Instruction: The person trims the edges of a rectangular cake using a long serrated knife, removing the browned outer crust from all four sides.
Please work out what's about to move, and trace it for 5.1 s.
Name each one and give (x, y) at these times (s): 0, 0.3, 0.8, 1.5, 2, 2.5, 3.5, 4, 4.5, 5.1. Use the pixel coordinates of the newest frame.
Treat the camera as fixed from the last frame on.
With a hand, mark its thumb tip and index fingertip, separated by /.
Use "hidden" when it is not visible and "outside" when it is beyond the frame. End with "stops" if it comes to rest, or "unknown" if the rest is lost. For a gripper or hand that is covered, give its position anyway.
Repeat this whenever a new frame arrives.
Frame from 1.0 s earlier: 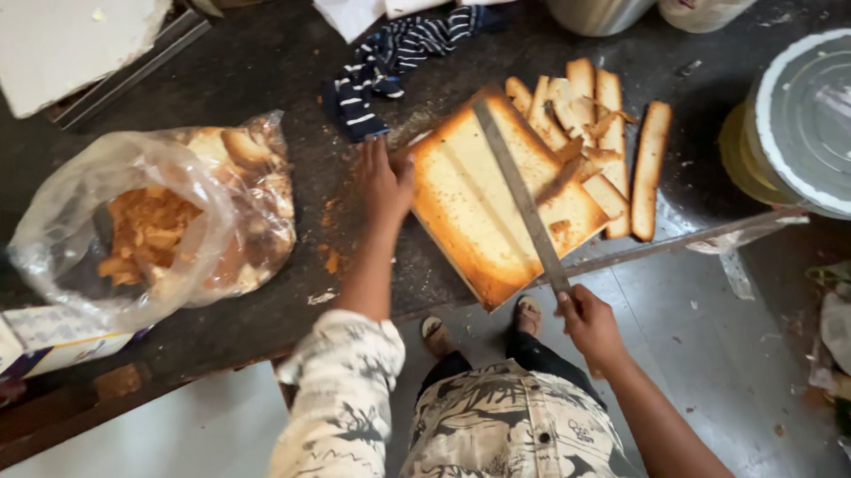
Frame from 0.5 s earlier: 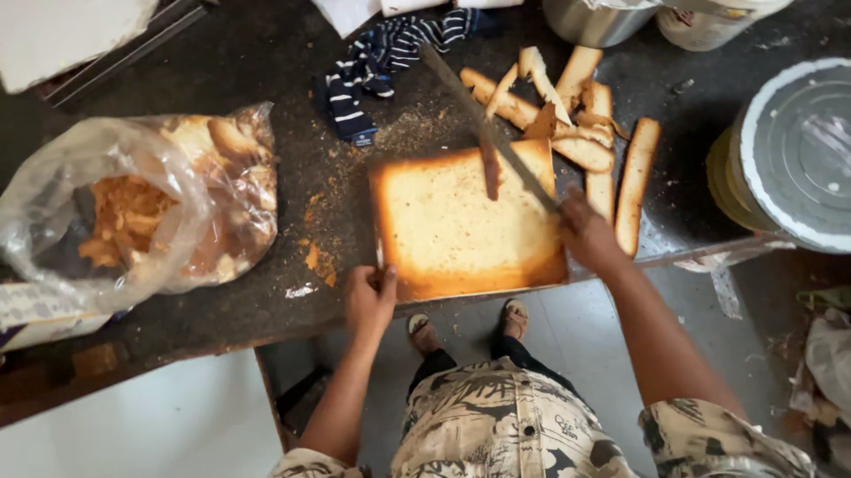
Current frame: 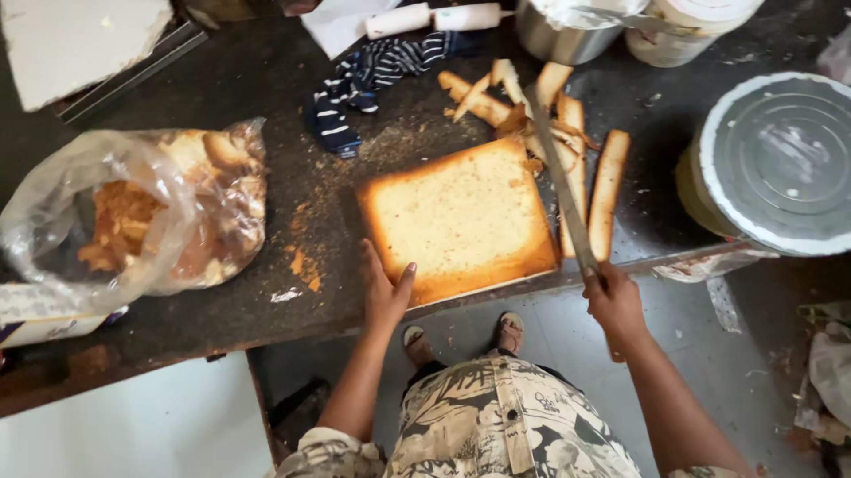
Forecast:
rectangular sponge cake: (459, 220) (466, 215) (471, 214) (465, 214) (476, 212) (474, 218) (479, 212) (464, 201) stops
long serrated knife: (569, 212) (561, 210) (571, 247) (550, 242) (571, 254) (546, 265) (472, 267) (453, 285) (447, 290) (443, 263)
thin dark crust strip: (557, 140) (617, 119) stops
left hand: (416, 266)/(367, 238) (534, 274)/(525, 229) (557, 262)/(557, 221) (569, 256)/(574, 221) (557, 259)/(557, 219) (555, 262)/(557, 222) (399, 264)/(387, 240) (395, 261)/(382, 238) (403, 247)/(386, 225) (392, 240)/(377, 218)
right hand: (584, 273)/(588, 280) (585, 262)/(588, 288) (598, 294)/(604, 321) (580, 301)/(585, 328) (597, 317)/(600, 346) (569, 319)/(578, 345) (511, 323)/(523, 337) (483, 340)/(496, 355) (467, 352)/(480, 367) (464, 300)/(465, 318)

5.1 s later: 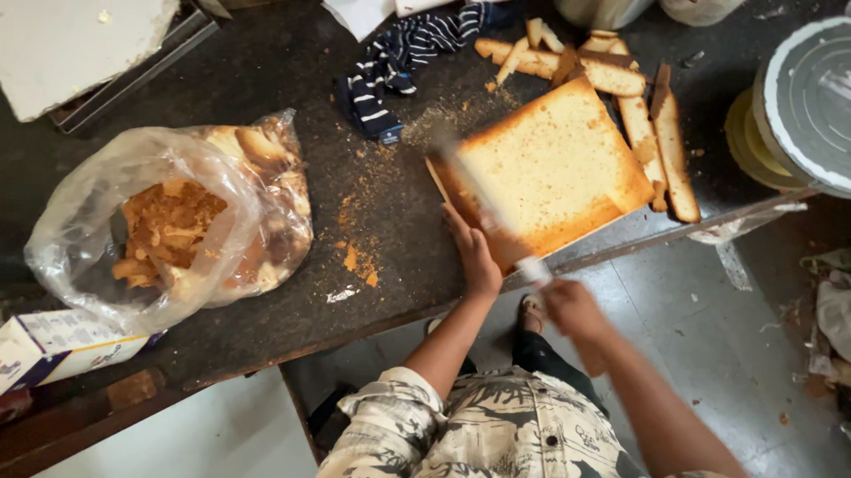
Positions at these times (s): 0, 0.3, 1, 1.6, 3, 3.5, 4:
rectangular sponge cake: (540, 175) (543, 180) (549, 177) (559, 174) (529, 172) stops
long serrated knife: (516, 246) (534, 227) (493, 248) (556, 231) (519, 251) (509, 249) (530, 267)
triangular brown crust piece: (503, 243) (563, 185) stops
left hand: (472, 225)/(445, 204) (441, 192)/(428, 170) (452, 179)/(431, 160) (458, 136)/(440, 120) (492, 224)/(459, 207) (493, 219)/(459, 207) (502, 211)/(461, 199)
right hand: (542, 282)/(545, 301) (556, 269)/(560, 291) (513, 293)/(527, 308) (585, 289)/(594, 302) (560, 305)/(574, 320) (543, 305)/(555, 317) (567, 312)/(576, 337)

